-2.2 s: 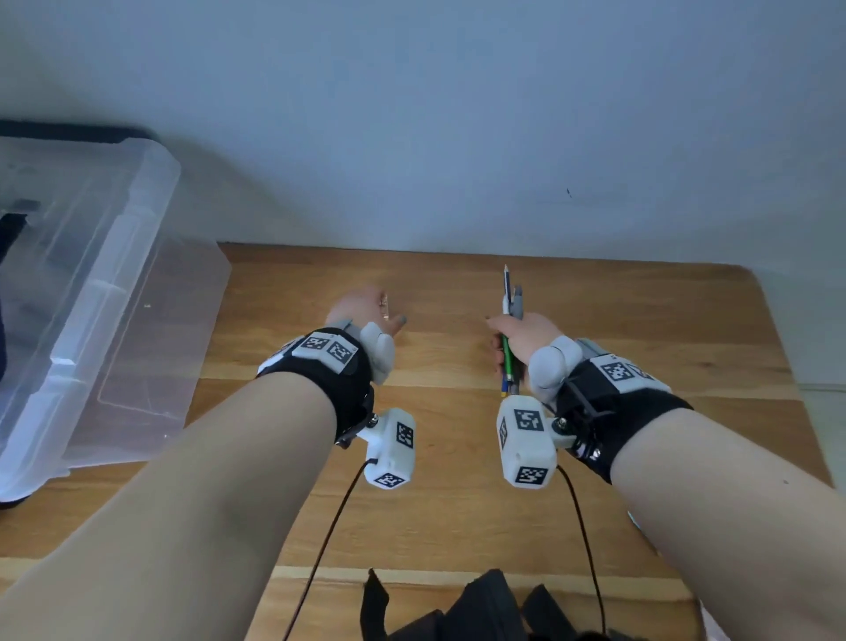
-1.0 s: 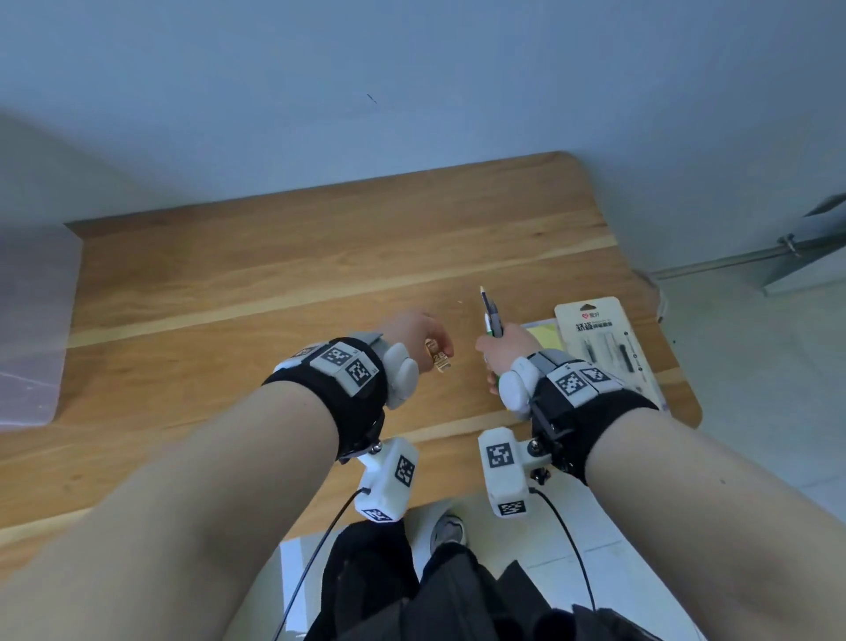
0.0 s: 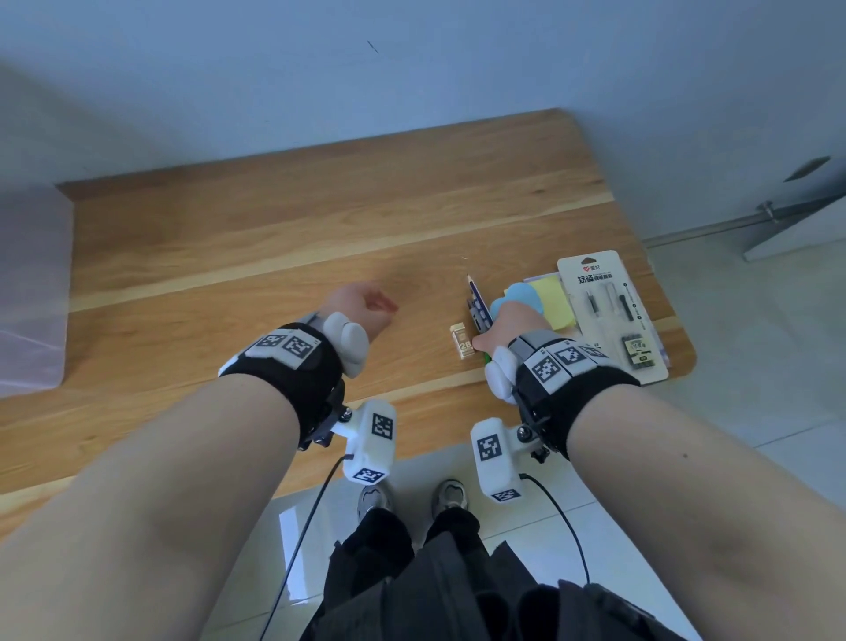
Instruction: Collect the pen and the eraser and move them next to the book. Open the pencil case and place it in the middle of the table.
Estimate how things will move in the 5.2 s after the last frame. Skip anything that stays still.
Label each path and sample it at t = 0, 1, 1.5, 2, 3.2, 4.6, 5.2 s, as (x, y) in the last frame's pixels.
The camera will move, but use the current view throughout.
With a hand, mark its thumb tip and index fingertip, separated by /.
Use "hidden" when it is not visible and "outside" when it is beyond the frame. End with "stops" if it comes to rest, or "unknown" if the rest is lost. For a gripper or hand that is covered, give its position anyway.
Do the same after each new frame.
bunch of pens: (478, 309) (649, 503) hidden hidden hidden hidden hidden
navy astronaut pencil case: (532, 411) (532, 411) (532, 411) (516, 288) (473, 229) (468, 251) (486, 249)
left hand: (387, 312)/(401, 307) (437, 241)/(445, 243) (456, 254)/(466, 238) (498, 298)/(477, 294) (530, 226)/(528, 258) (534, 257)/(516, 282) (525, 267)/(518, 276)
right hand: (480, 341)/(501, 344) (509, 239)/(499, 251) (552, 271)/(556, 252) (560, 314)/(566, 322) (561, 260)/(547, 266) (554, 307)/(554, 313) (594, 284)/(596, 283)

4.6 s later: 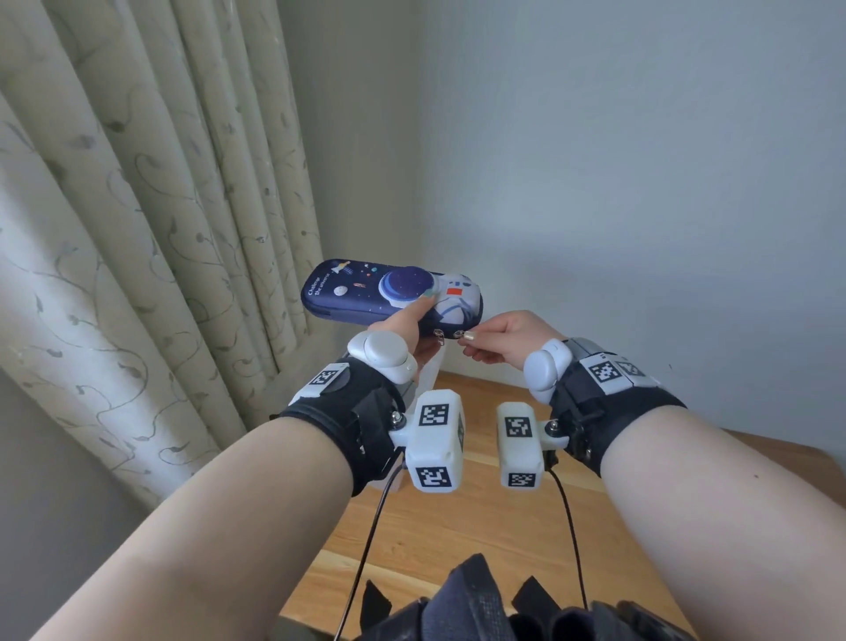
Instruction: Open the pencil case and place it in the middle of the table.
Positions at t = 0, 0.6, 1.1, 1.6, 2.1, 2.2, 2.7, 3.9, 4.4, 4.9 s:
navy astronaut pencil case: (391, 295) (406, 292) (404, 311) (447, 312) (497, 355) (498, 358) (564, 419) (621, 528) outside outside
left hand: (440, 295)/(431, 318) (431, 304)/(429, 312) (428, 297)/(422, 326) (456, 323)/(454, 325) (515, 330)/(504, 343) (521, 319)/(504, 341) (563, 409)/(558, 410) (628, 506)/(593, 514) outside/(735, 627) outside
right hand: (459, 336)/(459, 341) (490, 315)/(490, 314) (476, 332)/(477, 329) (499, 321)/(494, 321) (540, 334)/(545, 340) (534, 340)/(542, 345) (625, 378)/(626, 383) (658, 491)/(624, 510) (748, 605)/(730, 634) outside

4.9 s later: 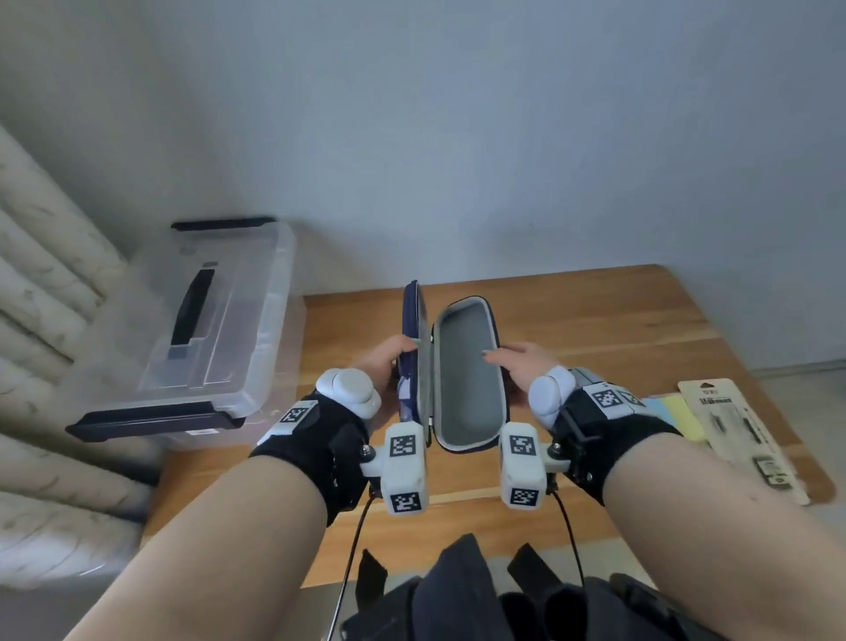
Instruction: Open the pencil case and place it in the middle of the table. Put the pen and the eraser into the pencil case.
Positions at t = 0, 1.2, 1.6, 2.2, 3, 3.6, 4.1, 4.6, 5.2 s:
bunch of pens: hidden (515, 362) (515, 362) (302, 307) (284, 291) (304, 275) (247, 342) (268, 360) (289, 385)
small eraser: hidden hidden (411, 341) (411, 341) (175, 306) (112, 337) (161, 352) (222, 349) (263, 362)
navy astronaut pencil case: (452, 370) outside stops
left hand: (421, 350)/(430, 360) (253, 377)/(251, 366) (260, 357)/(270, 351) (258, 357)/(250, 312) (151, 309)/(146, 309) (91, 335)/(87, 336) (137, 353)/(129, 350) (190, 346)/(183, 347) (243, 369)/(232, 347)
right hand: (480, 355)/(478, 353) (448, 379)/(444, 368) (441, 356)/(444, 346) (325, 348)/(329, 331) (322, 319)/(321, 317) (318, 300)/(319, 307) (257, 365)/(246, 368) (282, 359)/(282, 363) (233, 362)/(228, 363)

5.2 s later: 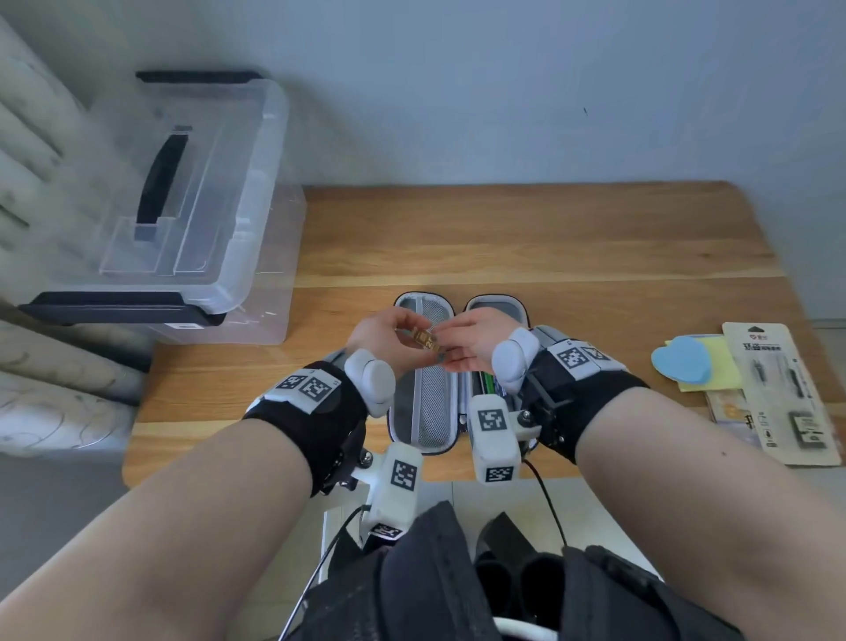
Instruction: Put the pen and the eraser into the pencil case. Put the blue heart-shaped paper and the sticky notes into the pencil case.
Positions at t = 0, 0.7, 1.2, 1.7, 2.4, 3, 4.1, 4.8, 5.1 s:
small eraser: (426, 340) (451, 315) (591, 304) (667, 318) (662, 303) hidden (666, 316) stops
blue heart-shaped paper: (682, 361) (682, 361) (682, 361) (682, 361) (682, 361) (682, 361) (410, 331) (417, 344) (438, 383)
left hand: (443, 352)/(430, 324) (452, 322)/(439, 314) (635, 317)/(625, 300) (739, 324)/(720, 316) (735, 301)/(728, 273) (551, 285)/(541, 286) (400, 331)/(391, 335) (411, 358)/(413, 346) (436, 370)/(425, 367)
right hand: (431, 341)/(428, 341) (457, 355)/(484, 329) (639, 352)/(657, 326) (738, 366)/(758, 333) (747, 351)/(754, 331) (655, 328)/(643, 314) (435, 329)/(430, 301) (441, 329)/(446, 329) (443, 347)/(444, 347)

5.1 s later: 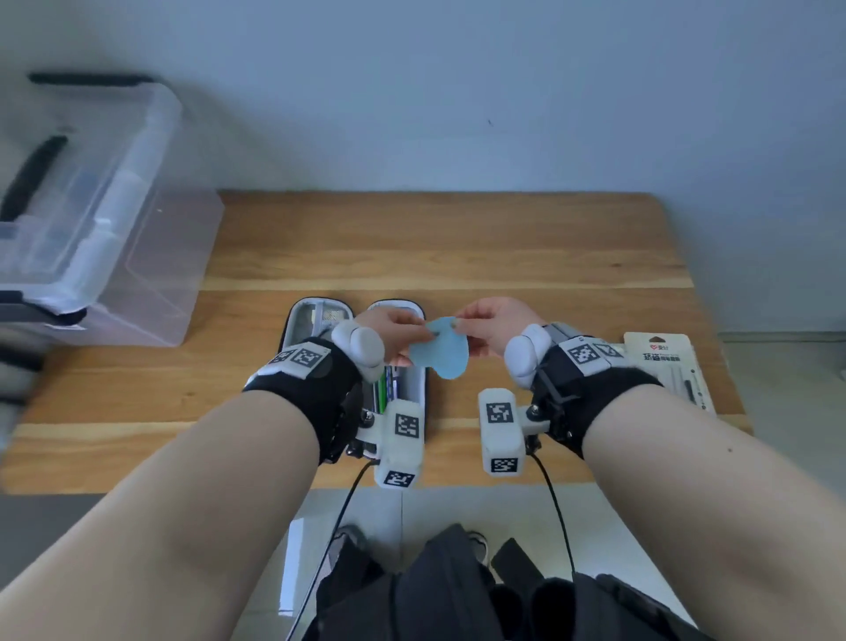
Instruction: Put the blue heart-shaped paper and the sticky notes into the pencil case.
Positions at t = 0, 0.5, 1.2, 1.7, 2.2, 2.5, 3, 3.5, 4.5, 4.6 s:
blue heart-shaped paper: (442, 348) (479, 377) (692, 386) (772, 395) (800, 358) (784, 334) (479, 363) (134, 395) stops
yellow sticky notes: outside outside outside outside outside outside outside (488, 291) (408, 304) (407, 314)
left hand: (441, 342)/(432, 339) (468, 348)/(456, 355) (669, 356)/(653, 363) (734, 369)/(724, 376) (744, 337)/(711, 344) (724, 300)/(702, 273) (567, 264)/(553, 270) (434, 296)/(438, 295) (384, 312)/(378, 299) (381, 322)/(380, 306)
right hand: (451, 324)/(452, 323) (456, 343)/(453, 337) (680, 397)/(726, 394) (734, 395)/(748, 378) (753, 361)/(761, 346) (743, 349)/(738, 327) (642, 318)/(636, 316) (540, 289)/(525, 274) (415, 311)/(417, 298) (426, 314)/(428, 307)

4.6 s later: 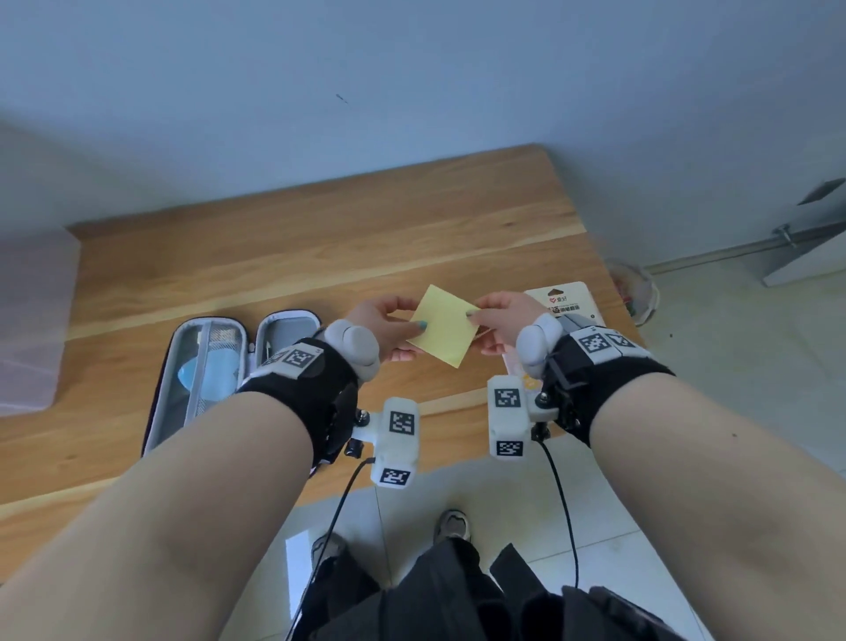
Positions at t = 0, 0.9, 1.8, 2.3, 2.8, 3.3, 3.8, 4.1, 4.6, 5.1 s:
navy astronaut pencil case: (229, 370) (229, 370) (229, 370) (229, 370) (575, 376) (705, 405) (733, 417) (707, 384) (643, 326) (601, 328)
yellow sticky notes: (444, 325) (423, 312) (442, 337) (455, 361) (490, 367) (539, 374) (560, 391) (550, 385) (528, 359) hidden
left hand: (423, 327)/(423, 312) (404, 329)/(404, 322) (417, 341)/(412, 329) (441, 361)/(432, 349) (497, 368)/(486, 354) (564, 378)/(552, 389) (587, 374)/(556, 383) (577, 368)/(558, 363) (536, 329)/(522, 329) (562, 342)/(547, 310)
right hand: (466, 321)/(468, 315) (444, 330)/(448, 331) (470, 359)/(471, 369) (475, 332)/(483, 322) (531, 324)/(534, 302) (614, 335)/(608, 332) (638, 359)/(647, 335) (623, 344)/(629, 321) (592, 299)/(595, 287) (556, 298)/(557, 313)

